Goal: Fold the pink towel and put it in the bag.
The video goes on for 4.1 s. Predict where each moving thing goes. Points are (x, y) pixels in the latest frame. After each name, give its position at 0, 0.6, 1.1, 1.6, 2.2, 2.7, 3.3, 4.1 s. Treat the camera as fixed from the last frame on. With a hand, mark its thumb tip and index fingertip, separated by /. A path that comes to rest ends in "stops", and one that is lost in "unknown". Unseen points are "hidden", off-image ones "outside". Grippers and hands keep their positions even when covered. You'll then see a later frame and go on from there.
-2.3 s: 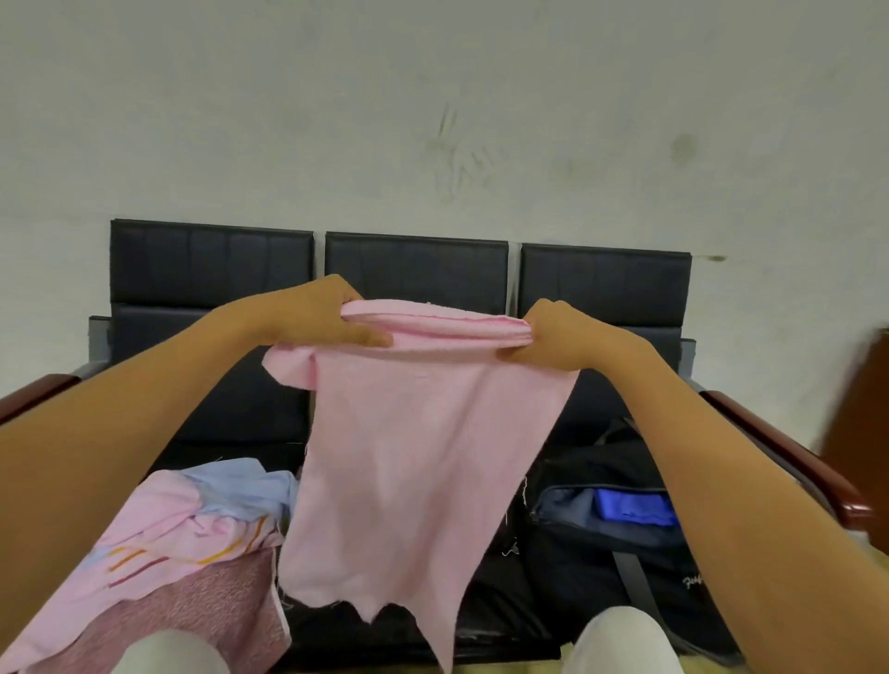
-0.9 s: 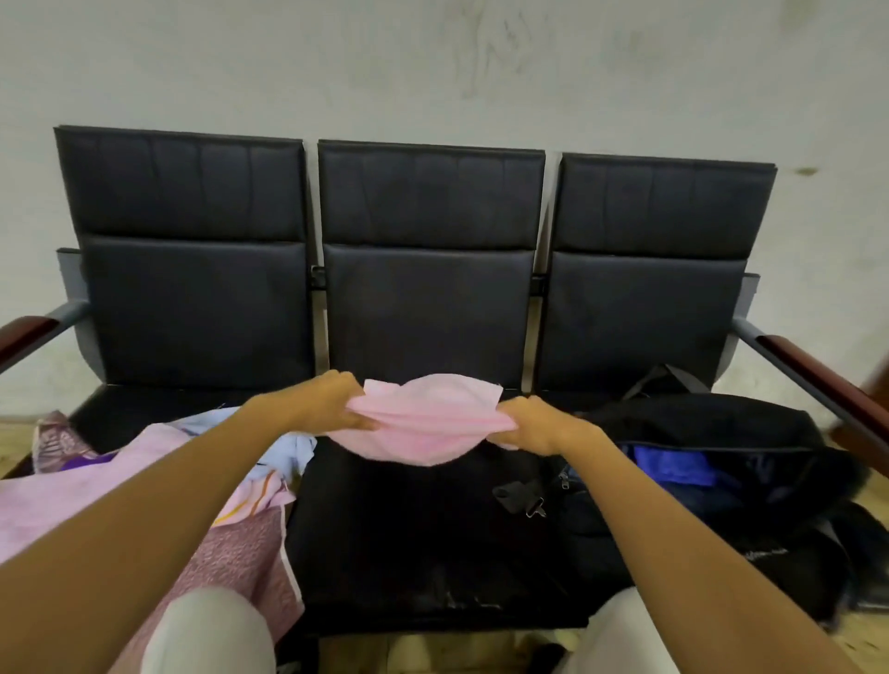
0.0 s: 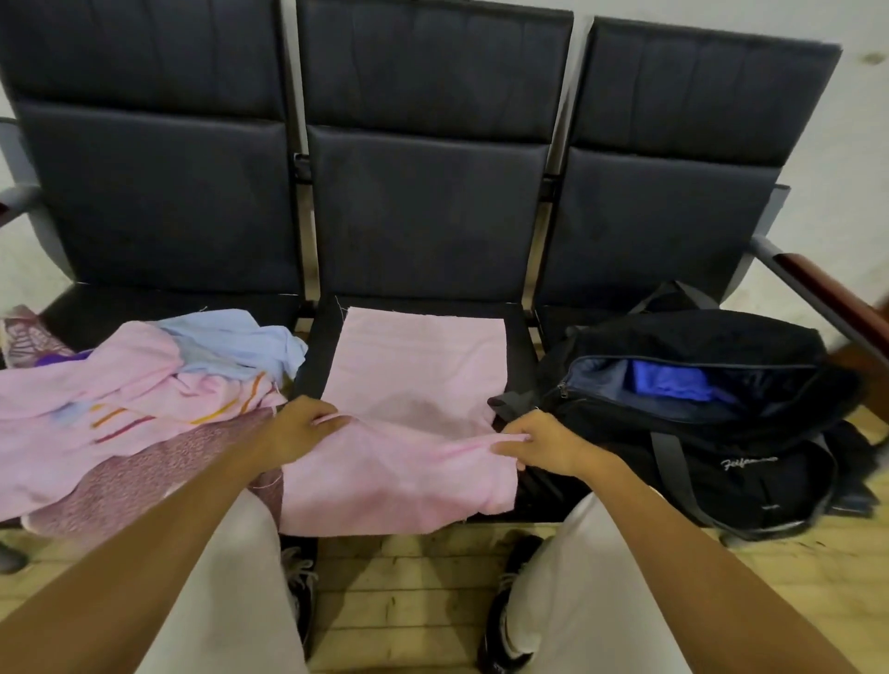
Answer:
plain pink towel: (410, 421) (411, 415) (410, 416) (408, 413) (411, 407) (395, 442) (394, 420) (393, 415)
left hand: (348, 415)/(329, 437) (344, 403)/(343, 403) (348, 398)/(344, 405) (347, 399)/(337, 405) (354, 394)/(349, 401) (323, 420)/(320, 419) (323, 348)/(320, 345) (320, 348)/(316, 348)
right hand: (495, 449)/(514, 461) (498, 426)/(492, 434) (482, 425)/(479, 429) (494, 417)/(491, 423) (482, 414)/(477, 417) (470, 400)/(477, 410) (475, 341)/(476, 344) (450, 352)/(454, 358)

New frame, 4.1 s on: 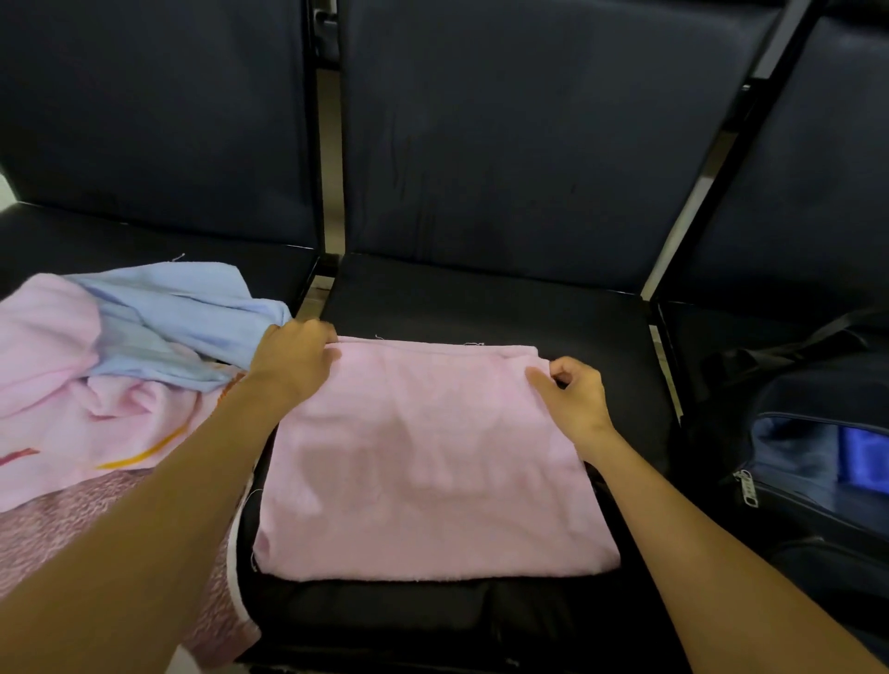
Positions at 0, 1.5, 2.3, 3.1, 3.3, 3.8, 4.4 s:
plain pink towel: (433, 461) (503, 393) (502, 433) (488, 419) (497, 399) (471, 467) (474, 427)
left hand: (331, 341)/(327, 338) (248, 241)/(256, 231) (314, 275)/(322, 275) (266, 256)/(252, 240) (246, 219)/(255, 228) (267, 244)/(263, 267) (307, 263)/(305, 269)
right hand: (532, 370)/(537, 381) (794, 300)/(798, 313) (779, 303)/(769, 311) (756, 294)/(742, 293) (777, 286)/(759, 285) (681, 317)/(655, 334) (675, 318)/(659, 319)

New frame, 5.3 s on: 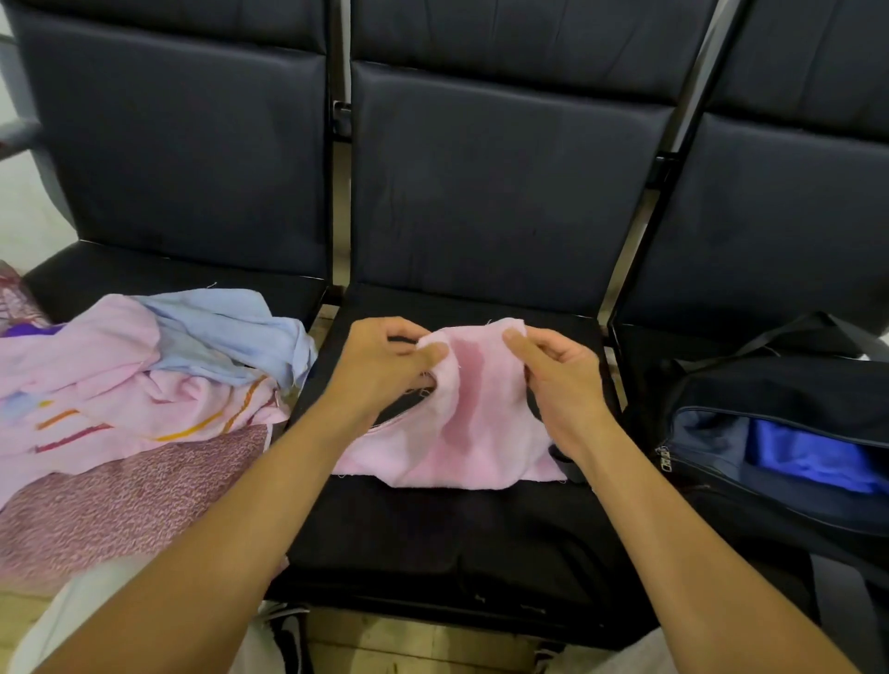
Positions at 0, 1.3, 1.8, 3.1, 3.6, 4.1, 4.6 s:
plain pink towel: (469, 414) (465, 419) (475, 382) (429, 381) (502, 395) (461, 355) (466, 423)
left hand: (441, 348)/(438, 341) (451, 366)/(441, 304) (424, 303)/(436, 304) (402, 293)/(418, 298) (466, 358)/(464, 330) (425, 326)/(431, 306) (435, 321)/(441, 329)
right hand: (507, 336)/(501, 331) (509, 337)/(501, 315) (553, 311)/(554, 299) (492, 354)/(471, 337) (534, 327)/(514, 326) (519, 340)/(499, 331) (531, 333)/(513, 333)

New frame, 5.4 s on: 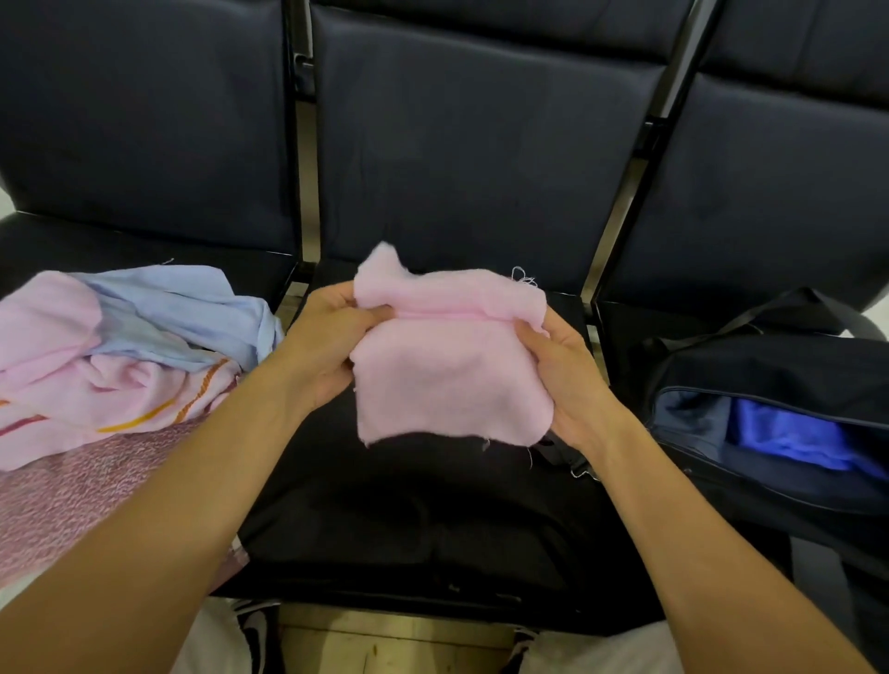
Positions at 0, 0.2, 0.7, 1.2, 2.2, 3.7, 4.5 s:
plain pink towel: (450, 354) (445, 359) (466, 350) (444, 344) (437, 374) (456, 354) (497, 339)
left hand: (393, 309)/(407, 290) (390, 314)/(406, 323) (390, 298)/(408, 306) (360, 285)/(379, 265) (375, 312)/(383, 268) (405, 319)/(410, 310) (424, 322)/(441, 306)
right hand: (518, 321)/(496, 300) (519, 338)/(509, 338) (526, 327)/(498, 337) (511, 339)/(499, 312) (500, 345)/(490, 326) (506, 335)/(496, 328) (566, 352)/(551, 321)

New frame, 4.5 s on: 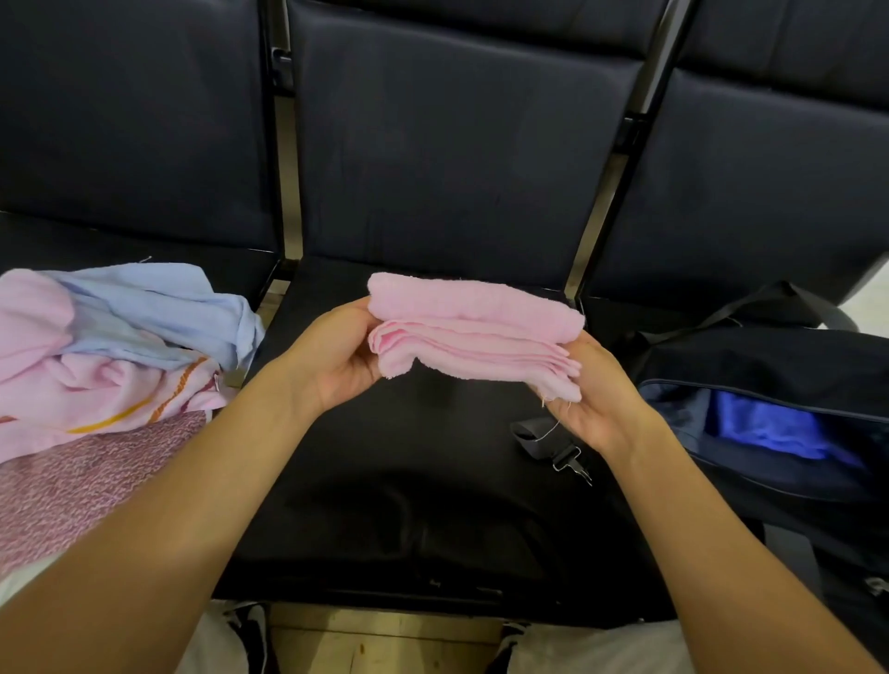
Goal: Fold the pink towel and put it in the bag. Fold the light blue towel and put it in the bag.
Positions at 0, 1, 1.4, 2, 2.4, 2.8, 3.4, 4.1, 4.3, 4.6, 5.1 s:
plain pink towel: (475, 333) (815, 454) outside (885, 435) (875, 456) (863, 465) outside (770, 498) stops
left hand: (401, 316)/(419, 301) (632, 404)/(633, 351) (757, 444)/(744, 432) (773, 436)/(755, 357) (795, 478)/(731, 370) (738, 484)/(728, 414) (705, 410)/(698, 429) (355, 336)/(353, 362) (268, 364)/(267, 379) (199, 367)/(185, 349) (183, 378)/(180, 369)
right hand: (544, 346)/(530, 315) (746, 399)/(737, 414) unknown

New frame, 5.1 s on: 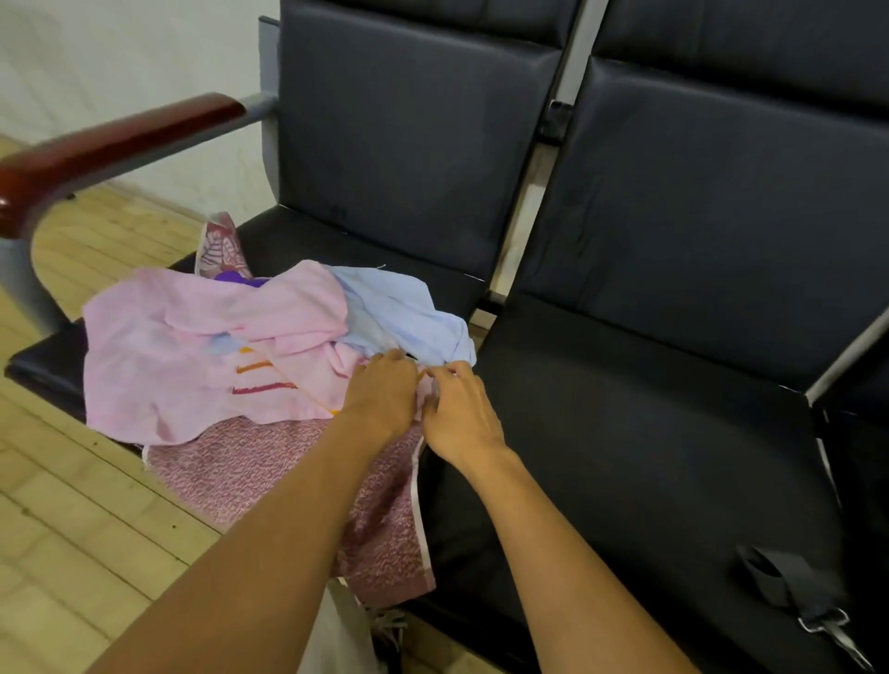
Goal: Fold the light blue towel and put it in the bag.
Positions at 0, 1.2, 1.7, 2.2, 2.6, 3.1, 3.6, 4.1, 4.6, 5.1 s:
light blue towel: (403, 317) (428, 322) (518, 360) (575, 486) (557, 485) (555, 477) (561, 440) (603, 373) (721, 341) (650, 402)
left hand: (417, 388)/(411, 377) (448, 354)/(429, 319) (662, 399)/(707, 390) (856, 556)/(856, 596) (703, 460)/(711, 471) (678, 461)/(664, 460) (595, 400)/(627, 408) (725, 303)/(723, 342) unknown
right hand: (430, 394)/(424, 373) (583, 357)/(576, 333) unknown

